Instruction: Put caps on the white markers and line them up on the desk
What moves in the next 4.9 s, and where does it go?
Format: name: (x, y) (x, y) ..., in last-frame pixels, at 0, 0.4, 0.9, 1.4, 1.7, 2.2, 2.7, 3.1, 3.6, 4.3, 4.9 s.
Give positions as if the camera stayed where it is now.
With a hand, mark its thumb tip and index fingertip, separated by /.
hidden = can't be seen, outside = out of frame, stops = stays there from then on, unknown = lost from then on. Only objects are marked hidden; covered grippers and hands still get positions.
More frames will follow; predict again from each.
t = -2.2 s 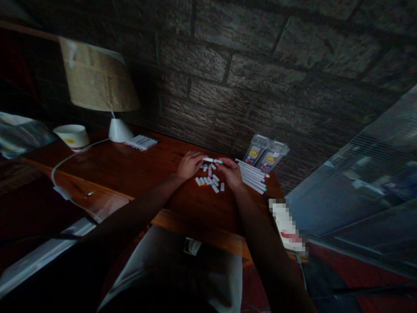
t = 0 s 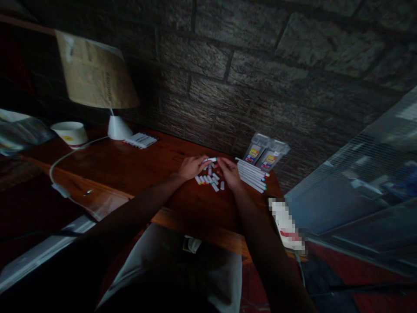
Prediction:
white marker: (203, 163) (203, 163) (202, 162) (193, 156) (193, 159) (191, 161) (192, 163) (191, 162) (194, 159) (197, 153) (198, 152)
white cap with green end: (213, 160) (212, 161) (212, 161) (201, 149) (203, 155) (201, 161) (202, 163) (201, 162) (203, 157) (198, 147) (189, 146)
left hand: (210, 163)/(209, 162) (210, 165)/(210, 162) (210, 164)/(210, 161) (200, 153)/(201, 149) (204, 155)/(201, 156) (208, 160)/(200, 165) (209, 162)/(199, 167) (208, 161)/(200, 166) (208, 160)/(203, 158) (202, 152)/(199, 153) (200, 149)/(198, 156)
right hand: (218, 159)/(215, 161) (218, 159)/(214, 160) (216, 161)/(214, 160) (217, 161)/(217, 166) (217, 162)/(216, 167) (216, 163)/(215, 168) (216, 163)/(214, 168) (216, 164)/(214, 168) (216, 164)/(214, 169) (209, 172)/(209, 171) (207, 173)/(207, 171)

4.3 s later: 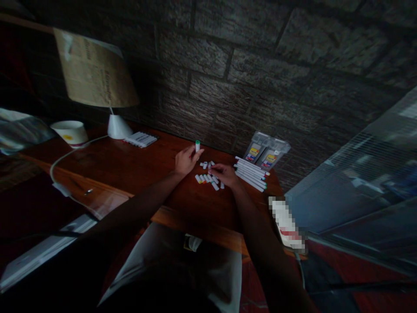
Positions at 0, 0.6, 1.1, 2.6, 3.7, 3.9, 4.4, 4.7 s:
white marker: (197, 151) (198, 151) (200, 155) (202, 152) (210, 158) (220, 156) stops
white cap with green end: (197, 145) (189, 144) (191, 146) (189, 148) (202, 150) (215, 147) stops
white marker cap: (208, 178) (208, 178) (207, 176) (222, 158) hidden hidden hidden hidden
left hand: (201, 150)/(199, 151) (200, 147)/(198, 155) (202, 150)/(200, 158) (202, 147)/(203, 156) (210, 157)/(207, 162) (208, 157)/(205, 162) (207, 159)/(206, 161) (203, 154)/(202, 156)
right hand: (209, 170)/(209, 169) (207, 171)/(207, 169) (206, 176)/(204, 174) (225, 157)/(226, 155) (214, 160)/(211, 165) (221, 156)/(218, 158) (221, 157)/(218, 162) (220, 156)/(217, 162)

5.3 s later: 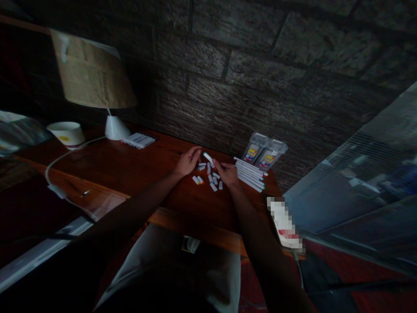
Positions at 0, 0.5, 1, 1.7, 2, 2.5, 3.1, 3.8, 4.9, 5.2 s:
left hand: (200, 152)/(203, 150) (203, 154)/(201, 164) (202, 154)/(204, 152) (203, 155)/(202, 156) (204, 157)/(205, 154) stops

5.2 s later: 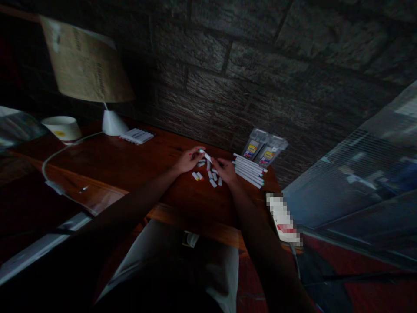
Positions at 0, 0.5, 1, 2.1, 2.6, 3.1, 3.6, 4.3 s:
left hand: (204, 154)/(206, 149) (204, 154)/(205, 150) (202, 149)/(202, 149) (205, 154)/(205, 153) (205, 153)/(205, 155) (205, 153)/(203, 159) (205, 152)/(203, 158) (203, 151)/(206, 151)

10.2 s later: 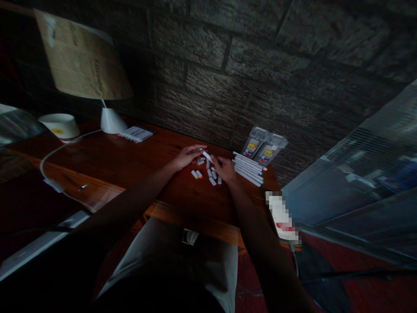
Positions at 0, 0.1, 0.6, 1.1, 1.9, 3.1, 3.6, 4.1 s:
left hand: (204, 151)/(207, 147) (204, 150)/(207, 146) (203, 147)/(202, 149) (204, 150)/(203, 150) (203, 146)/(201, 151) (204, 147)/(202, 153) stops

